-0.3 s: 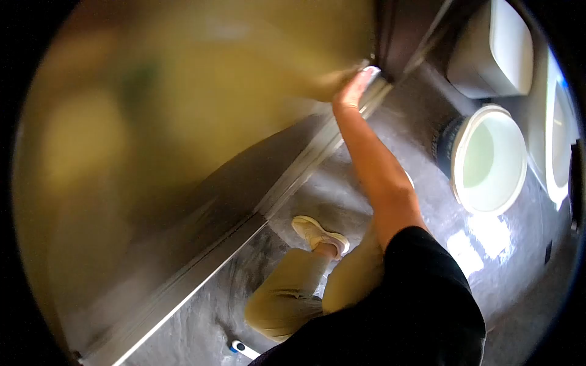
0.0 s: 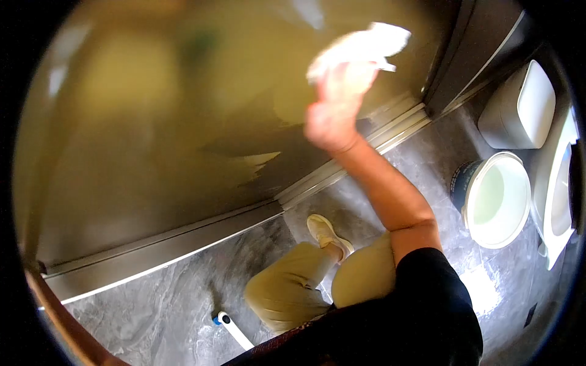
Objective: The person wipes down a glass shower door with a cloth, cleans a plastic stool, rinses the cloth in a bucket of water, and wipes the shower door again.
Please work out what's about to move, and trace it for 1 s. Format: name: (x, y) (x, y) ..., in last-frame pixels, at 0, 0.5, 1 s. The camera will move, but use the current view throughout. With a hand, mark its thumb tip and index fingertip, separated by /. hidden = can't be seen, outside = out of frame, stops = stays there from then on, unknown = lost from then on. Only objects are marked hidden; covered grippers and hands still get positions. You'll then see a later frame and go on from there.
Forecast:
white cloth: (361, 48) (261, 97) (227, 160)
right hand: (303, 102)/(315, 66) (245, 137)/(235, 116) (240, 172)/(215, 174)

